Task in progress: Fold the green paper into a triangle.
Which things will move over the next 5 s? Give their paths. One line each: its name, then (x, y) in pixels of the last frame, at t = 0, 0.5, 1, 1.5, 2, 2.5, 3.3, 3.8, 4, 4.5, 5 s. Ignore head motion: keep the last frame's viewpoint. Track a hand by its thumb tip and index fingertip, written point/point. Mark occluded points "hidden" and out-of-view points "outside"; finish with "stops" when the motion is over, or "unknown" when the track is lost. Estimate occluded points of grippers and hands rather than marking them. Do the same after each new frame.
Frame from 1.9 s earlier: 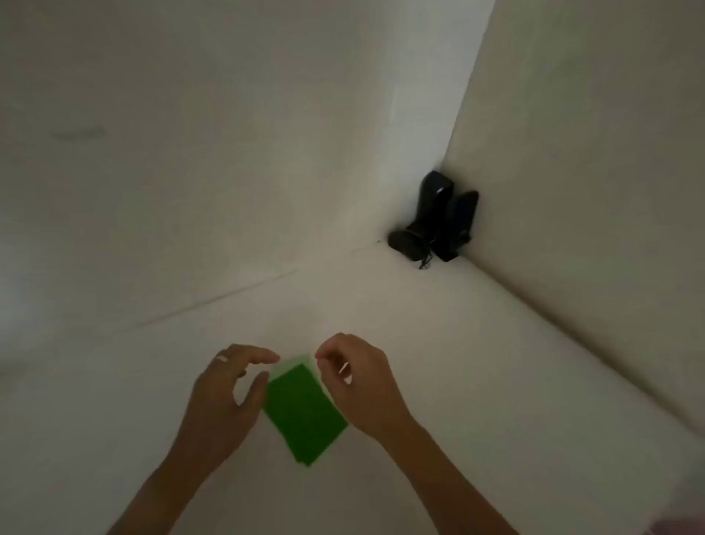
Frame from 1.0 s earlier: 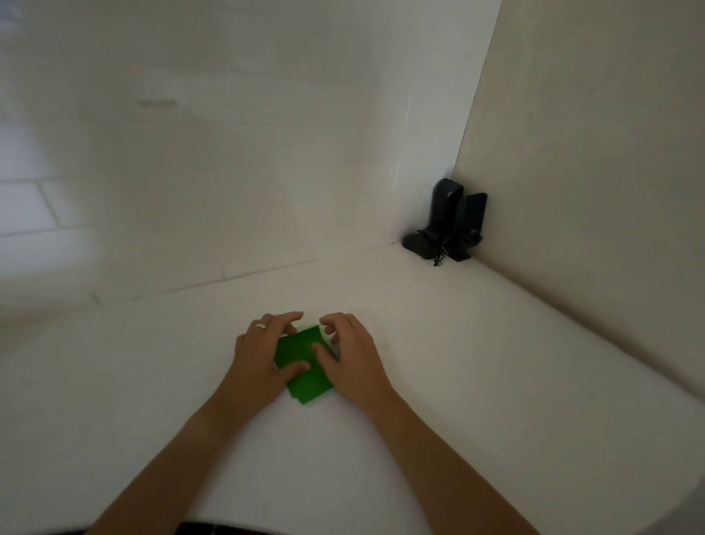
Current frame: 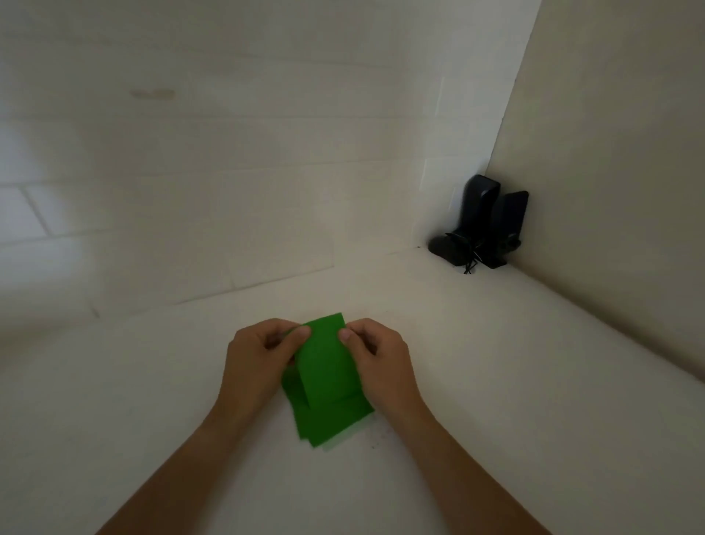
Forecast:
green paper sheet: (326, 360) (319, 363) (302, 356) (308, 362) (307, 361) (307, 366) (302, 364) (303, 366) (302, 366) (303, 364) (312, 370)
left hand: (305, 329)/(308, 335) (297, 331)/(306, 332) (313, 336)/(304, 304) (316, 348)/(325, 328) (310, 347)/(324, 329) (314, 349)/(324, 330) (306, 347)/(311, 334) (310, 349)/(316, 340) (309, 348)/(315, 340) (306, 346)/(312, 336) (310, 350)/(319, 338)
right hand: (345, 330)/(340, 339) (336, 347)/(330, 334) (321, 355)/(315, 343) (336, 341)/(334, 334) (335, 338)/(331, 341) (340, 332)/(334, 342) (337, 338)/(333, 344) (332, 344)/(329, 348) (331, 343)/(329, 342) (332, 342)/(330, 344) (340, 333)/(337, 341)

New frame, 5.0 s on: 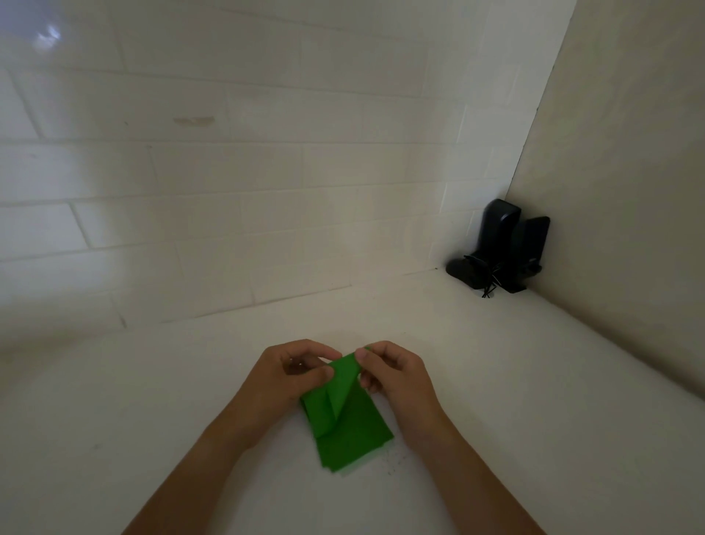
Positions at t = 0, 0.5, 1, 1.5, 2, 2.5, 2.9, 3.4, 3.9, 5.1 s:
green paper sheet: (333, 392) (335, 386) (340, 385) (338, 380) (333, 371) (327, 362) (344, 384) (345, 407) (345, 410) (346, 394)
left hand: (330, 370)/(339, 359) (329, 365)/(333, 351) (330, 373)/(335, 364) (328, 369)/(330, 358) (320, 362)/(321, 350) (314, 354)/(312, 343) (331, 370)/(335, 362) (333, 355)/(336, 356) (334, 349)/(331, 369) (341, 366)/(343, 372)
right hand: (359, 354)/(356, 362) (355, 356)/(350, 363) (351, 358)/(347, 366) (348, 361)/(346, 371) (348, 361)/(344, 367) (349, 366)/(345, 370) (350, 362)/(352, 372) (339, 365)/(339, 375) (336, 368)/(341, 379) (346, 360)/(345, 371)

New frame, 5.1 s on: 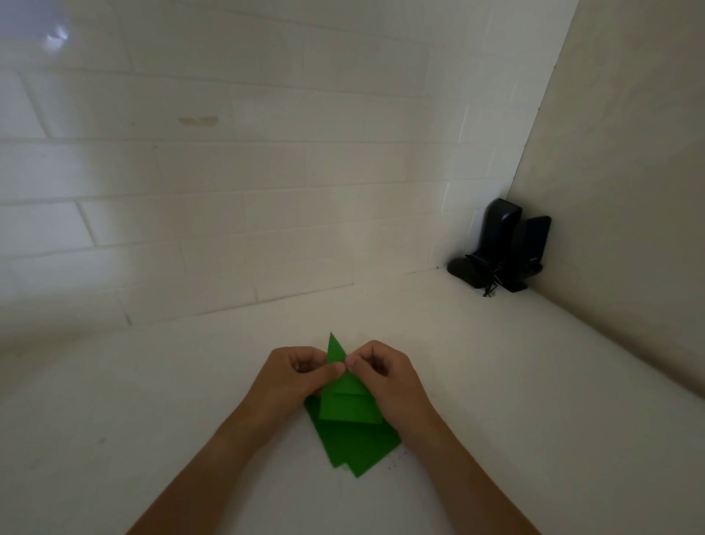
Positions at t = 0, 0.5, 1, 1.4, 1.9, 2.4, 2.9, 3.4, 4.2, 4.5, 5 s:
green paper sheet: (347, 390) (336, 377) (336, 374) (342, 393) (347, 403) (344, 385) (337, 366) (332, 386) (332, 389) (340, 368) (342, 364)
left hand: (343, 363)/(344, 369) (329, 353)/(332, 356) (334, 359)/(337, 363) (329, 347)/(334, 355) (333, 351)/(338, 355) (340, 361)/(342, 370) (328, 352)/(334, 361) (320, 347)/(315, 330) (327, 354)/(331, 360) (315, 346)/(320, 349) (328, 361)/(331, 354)
right hand: (347, 357)/(347, 368) (347, 355)/(346, 365) (352, 357)/(349, 367) (344, 363)/(346, 373) (342, 360)/(342, 369) (350, 355)/(350, 366) (351, 357)/(351, 365) (347, 371)/(344, 374) (335, 372)/(342, 353) (348, 363)/(355, 355) (352, 357)/(359, 352)

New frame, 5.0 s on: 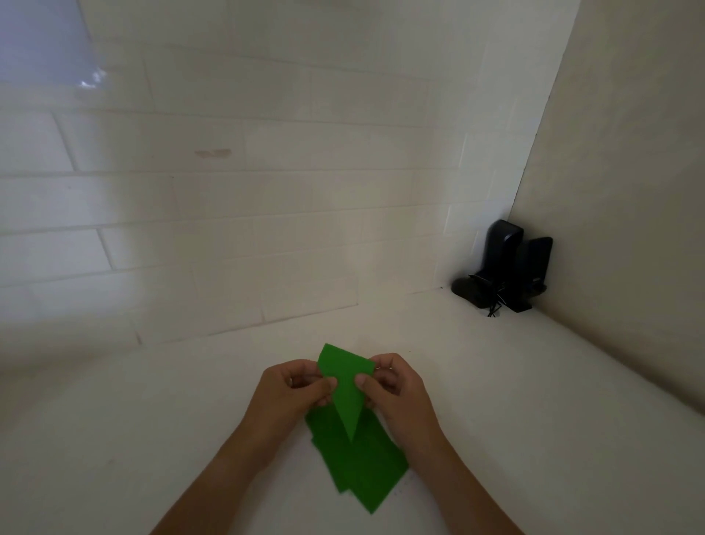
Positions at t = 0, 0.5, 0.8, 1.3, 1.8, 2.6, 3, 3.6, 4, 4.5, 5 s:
green paper sheet: (347, 385) (351, 380) (360, 384) (351, 384) (343, 395) (349, 413) (354, 419) (356, 421) (350, 411) (343, 403) (343, 401)
left hand: (334, 383)/(336, 375) (327, 371)/(332, 377) (343, 385)/(343, 393) (332, 374)/(336, 382) (316, 368)/(328, 369) (337, 379)/(338, 372) (337, 376)/(341, 384) (336, 378)/(341, 385) (343, 380)/(343, 390) (335, 376)/(338, 383) (327, 371)/(331, 373)
right hand: (357, 379)/(364, 373) (347, 389)/(349, 368) (344, 390)/(350, 372) (359, 379)/(358, 378) (363, 384)/(347, 376) (348, 381)/(346, 395) (346, 383)/(345, 392) (349, 382)/(348, 395) (349, 381)/(351, 394) stops

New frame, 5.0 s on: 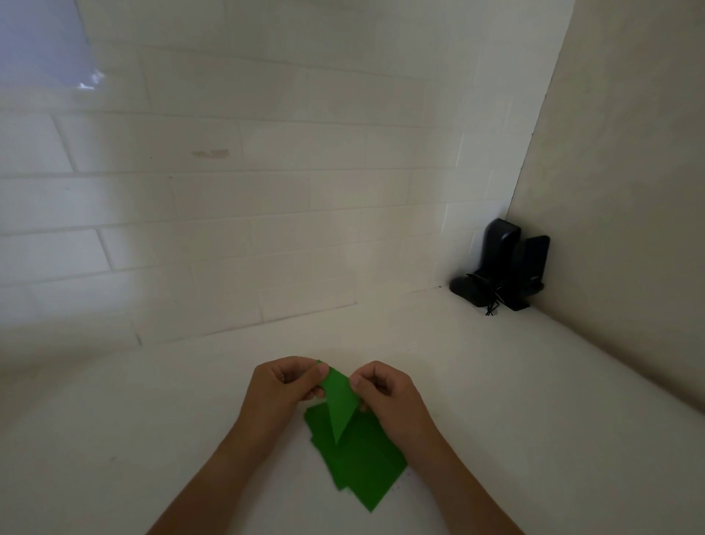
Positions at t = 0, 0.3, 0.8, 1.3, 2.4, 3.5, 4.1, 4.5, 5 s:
left hand: (325, 369)/(329, 371) (331, 375)/(327, 371) (334, 376)/(336, 368) (339, 382)/(341, 372) (331, 370)/(337, 375) (338, 388)/(339, 355) (333, 388)/(327, 371) (331, 397)/(337, 377) (326, 388)/(337, 370)
right hand: (351, 378)/(349, 387) (350, 379)/(347, 387) (353, 376)/(349, 383) (348, 378)/(347, 387) (348, 378)/(347, 389) (360, 373)/(352, 375) (338, 384)/(344, 371) (344, 377)/(346, 376) (358, 377)/(345, 383)

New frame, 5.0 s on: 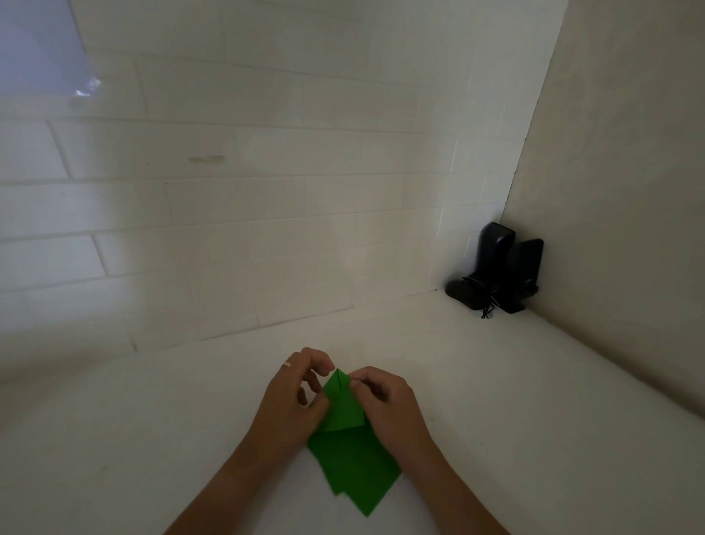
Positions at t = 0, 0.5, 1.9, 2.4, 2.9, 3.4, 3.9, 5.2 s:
green paper sheet: (340, 406) (341, 405) (335, 420) (339, 402) (349, 366) (347, 371) (347, 390) (343, 412)
left hand: (323, 393)/(333, 374) (331, 401)/(331, 380) (330, 388)/(338, 380) (313, 373)/(315, 373) (318, 374)/(323, 379) (325, 397)/(324, 399) (331, 386)/(336, 387) (333, 378)/(333, 389)
right hand: (354, 381)/(341, 387) (352, 383)/(338, 386) (342, 389)/(344, 374) (348, 381)/(344, 377) (353, 386)/(340, 386) (350, 375)/(346, 372) (349, 374)/(352, 376) (342, 386)/(345, 394)

